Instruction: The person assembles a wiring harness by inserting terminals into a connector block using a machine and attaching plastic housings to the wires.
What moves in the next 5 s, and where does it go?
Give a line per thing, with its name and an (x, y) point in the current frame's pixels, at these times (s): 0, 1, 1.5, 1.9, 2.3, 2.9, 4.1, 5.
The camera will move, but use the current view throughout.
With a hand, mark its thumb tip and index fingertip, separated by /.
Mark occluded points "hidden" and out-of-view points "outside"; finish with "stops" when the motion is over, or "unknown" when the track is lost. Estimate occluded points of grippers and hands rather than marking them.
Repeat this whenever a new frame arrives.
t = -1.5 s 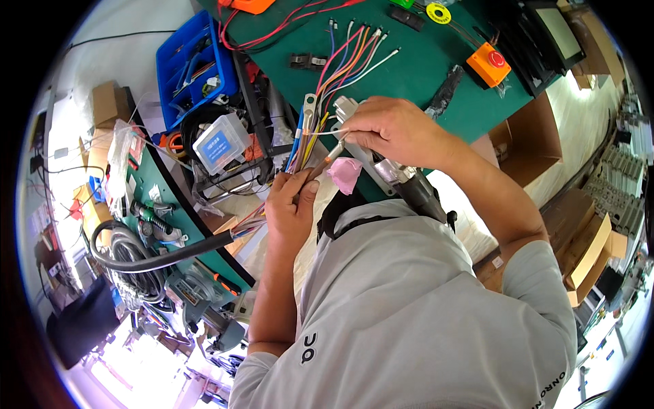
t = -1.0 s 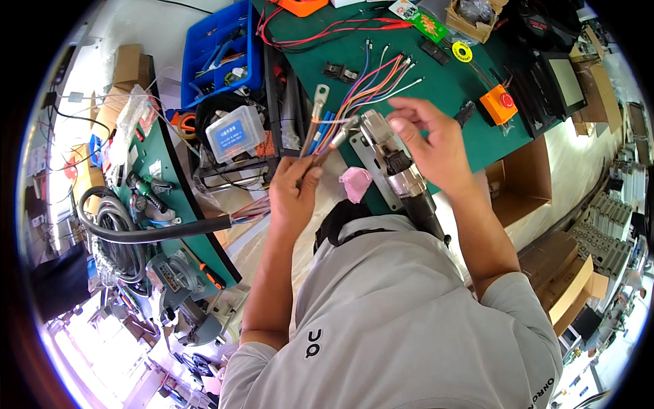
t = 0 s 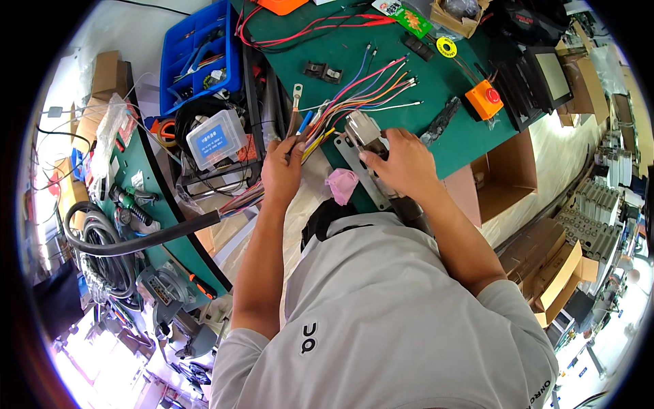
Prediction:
multicolored wire harness with black sheath: (298, 146) (296, 142) (298, 141) (297, 142) (298, 144) (232, 126) (142, 210) (142, 211)
hydraulic crimping tool on metal base: (386, 167) (382, 164) (382, 163) (382, 163) (380, 159) (378, 154) (395, 163) (392, 163)
left hand: (302, 145)/(297, 139) (301, 136)/(296, 132) (302, 137)/(297, 134) (313, 145)/(293, 132) (309, 155)/(289, 137) (248, 134)/(233, 137) (155, 206)/(148, 210) (155, 197)/(149, 214)
right hand: (366, 156)/(388, 143) (355, 148)/(382, 136) (357, 144)/(382, 135) (358, 143)/(384, 137) (357, 143)/(382, 136) (359, 142)/(384, 134) (384, 128)/(408, 124) (385, 129)/(408, 126)

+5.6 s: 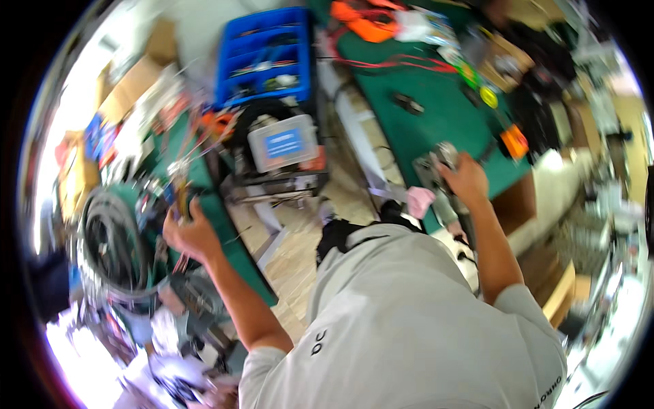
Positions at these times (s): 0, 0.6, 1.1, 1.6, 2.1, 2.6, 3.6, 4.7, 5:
hydraulic crimping tool on metal base: (446, 189) (450, 185) (450, 181) (451, 179) (452, 178) (453, 180) (452, 190) stops
dark metal crimping die: hidden hidden hidden hidden hidden hidden (427, 171) (453, 127) (453, 127)
left hand: (200, 198)/(176, 205) (437, 153)/(446, 144) (430, 147)/(435, 146) (430, 144)/(435, 144) (431, 144)/(435, 143) (432, 142)/(435, 142) (432, 140)/(434, 140) (440, 190)/(460, 176) (438, 183)/(457, 173)
right hand: (441, 166)/(460, 166) (434, 170)/(451, 165) (434, 169)/(450, 168) (434, 173)/(450, 168) (432, 168)/(461, 149) (435, 168)/(459, 149) (414, 171)/(424, 174) (450, 199)/(463, 187) (444, 194)/(460, 186)

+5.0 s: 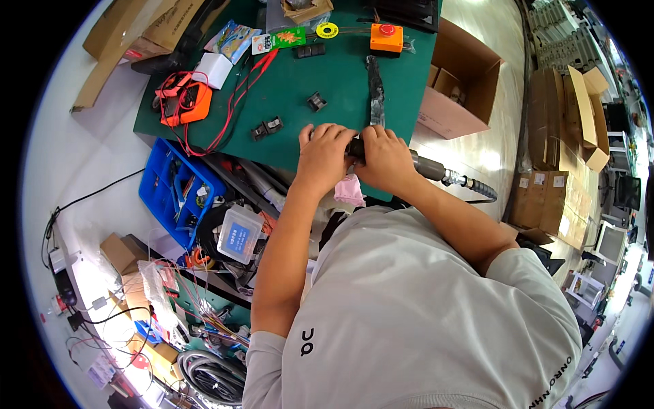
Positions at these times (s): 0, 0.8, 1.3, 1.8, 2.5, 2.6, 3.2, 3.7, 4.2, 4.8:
dark metal crimping die: hidden hidden (348, 166) (345, 158) (315, 177) (320, 175) (405, 99) (340, 94) (342, 86) (341, 82)
left hand: (349, 159)/(353, 135) (344, 162)/(348, 139) (359, 165)/(352, 157) (358, 153)/(355, 160) (302, 186)/(312, 192) (304, 184)/(312, 189) (266, 142)/(251, 132) (311, 106)/(300, 86) (321, 69)/(306, 46) (270, 115)/(255, 89)
right hand: (362, 162)/(368, 140) (363, 160)/(367, 143) (366, 160)/(369, 139) (367, 156)/(373, 138) (335, 202)/(331, 146) (334, 200)/(321, 153) (407, 109)/(408, 97) (341, 96)/(345, 98) (355, 93)/(355, 89) (344, 116)/(330, 91)

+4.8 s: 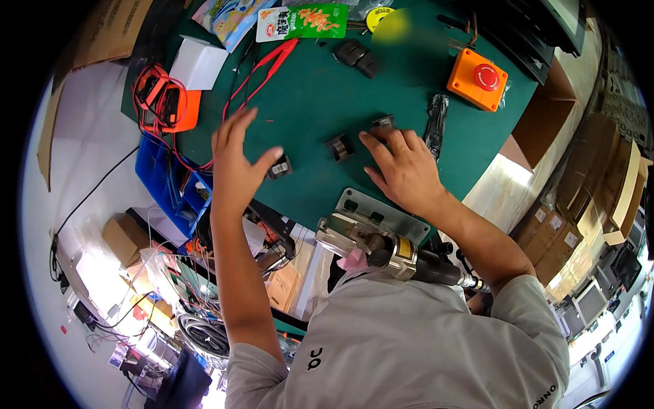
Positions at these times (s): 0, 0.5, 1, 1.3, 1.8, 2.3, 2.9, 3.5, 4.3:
dark metal crimping die: hidden (266, 170) (272, 159) (276, 153) (282, 142) (289, 129) (290, 136) stops
dark metal crimping die: (280, 167) (283, 166) (290, 146) (308, 128) stops
blue-handled crimping pliers: (172, 179) (172, 179) (172, 179) (172, 179) (172, 179) (172, 179) (172, 179) (172, 179) (153, 173)
left hand: (276, 152)/(254, 109) (286, 181)/(268, 149) (302, 152)/(288, 130) (301, 143)/(277, 117) (290, 151)/(283, 124) (287, 124)/(285, 115) (287, 158)/(280, 153) (243, 224)/(246, 216) (156, 189)/(155, 190)
right hand: (375, 169)/(365, 135) (365, 155)/(355, 126) (383, 164)/(377, 139) (389, 173)/(385, 149) (398, 173)/(394, 150) (410, 173)/(408, 151) (358, 164)/(341, 147) (251, 169)/(222, 154) (257, 173)/(231, 156)

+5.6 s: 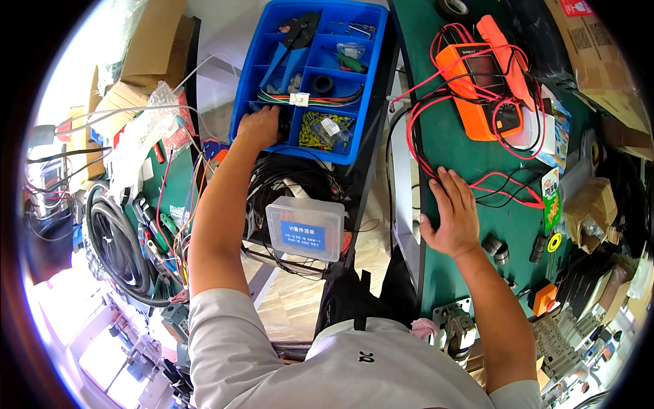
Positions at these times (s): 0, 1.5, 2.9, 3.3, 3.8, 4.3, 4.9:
coil of black cable: (291, 182) (303, 209) (310, 196) (297, 181) stops
left hand: (278, 138)/(274, 111) (280, 220)/(278, 207) (313, 219)/(290, 202) (320, 324)/(320, 322) (337, 306)/(338, 298) (335, 300)/(333, 292) (279, 346)/(280, 315)
right hand: (427, 214)/(434, 180) (434, 211)/(438, 176) (427, 211)/(435, 177) (419, 209)/(429, 174) (433, 230)/(452, 200) (501, 339)/(528, 339) (492, 362)/(517, 365)

